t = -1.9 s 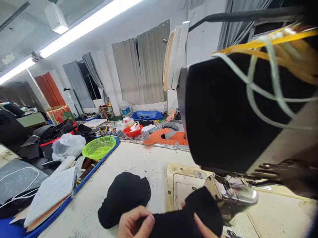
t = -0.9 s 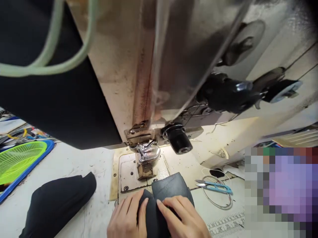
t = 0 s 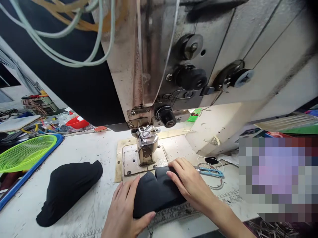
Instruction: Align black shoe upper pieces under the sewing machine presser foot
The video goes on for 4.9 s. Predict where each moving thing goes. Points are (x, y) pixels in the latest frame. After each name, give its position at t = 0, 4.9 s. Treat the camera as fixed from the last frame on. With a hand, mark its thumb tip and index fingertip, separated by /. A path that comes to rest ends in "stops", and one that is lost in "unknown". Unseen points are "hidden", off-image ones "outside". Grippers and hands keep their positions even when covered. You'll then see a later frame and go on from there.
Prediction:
stack of black shoe upper pieces: (157, 192) (164, 184)
right hand: (168, 171)/(167, 171) (268, 168)/(301, 171)

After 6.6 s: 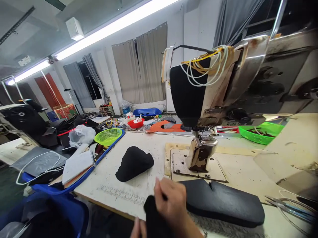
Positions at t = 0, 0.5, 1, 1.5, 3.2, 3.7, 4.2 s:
stack of black shoe upper pieces: (221, 202) (221, 202) (221, 202) (214, 202) (230, 203) (230, 203) (224, 198)
second stack of black shoe upper pieces: (155, 221) (143, 222) (139, 202) (137, 188) stops
right hand: (150, 196)/(151, 189) (163, 177)/(174, 200) (190, 170)/(185, 164) (233, 186)/(234, 195) unknown

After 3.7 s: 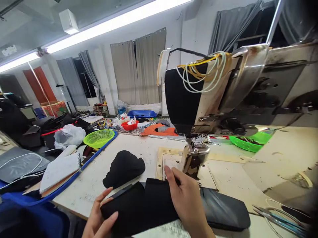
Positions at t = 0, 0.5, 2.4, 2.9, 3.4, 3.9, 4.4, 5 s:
stack of black shoe upper pieces: (219, 210) (213, 208) (206, 208) (206, 208) (206, 208) (206, 208) (203, 211) (224, 227)
left hand: (113, 199)/(110, 186) (181, 198)/(177, 184) unknown
right hand: (162, 170)/(171, 189) (226, 192)/(222, 191) unknown

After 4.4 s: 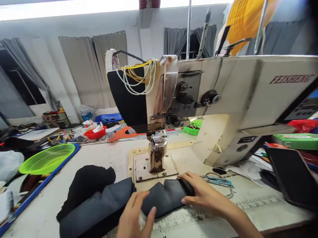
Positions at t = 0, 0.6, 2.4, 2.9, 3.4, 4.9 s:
stack of black shoe upper pieces: (166, 198) (180, 205) (91, 211) (95, 207) (154, 200) (180, 186)
left hand: (156, 202)/(154, 190) (162, 205)/(160, 208) (64, 224)/(50, 220) (62, 226)/(61, 230) (134, 202)/(126, 217) (171, 185)/(170, 196)
right hand: (183, 198)/(176, 179) (206, 208)/(198, 202) (116, 200)/(120, 176) (111, 182)/(114, 174) (177, 207)/(163, 171) (188, 194)/(186, 190)

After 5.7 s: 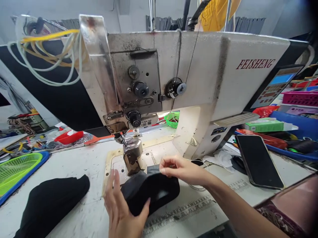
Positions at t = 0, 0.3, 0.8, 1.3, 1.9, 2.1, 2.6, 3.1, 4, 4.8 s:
stack of black shoe upper pieces: (150, 192) (143, 196) (142, 197) (145, 193) (154, 186) (155, 186) (154, 185) (153, 183) (148, 187) (147, 196)
left hand: (139, 190)/(113, 170) (126, 193)/(117, 175) (127, 195)/(122, 184) (125, 193)/(114, 174) (153, 194)/(156, 202) (154, 194)/(157, 203) (157, 192)/(157, 200) (155, 191)/(158, 199) (146, 202)/(150, 194) unknown
right hand: (160, 171)/(164, 174) (151, 206)/(146, 194) (150, 167)/(150, 174) (161, 197)/(157, 192) (165, 191)/(165, 195) (165, 192)/(164, 195) (166, 193)/(164, 194) (165, 193)/(164, 193) (154, 195)/(148, 194) (158, 166)/(155, 171)

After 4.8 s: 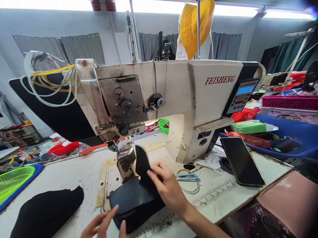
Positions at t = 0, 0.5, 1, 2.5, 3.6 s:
right hand: (149, 171)/(147, 176) (143, 199)/(142, 201) (147, 200)/(145, 202) (145, 203)/(144, 201) (147, 199)/(145, 203)

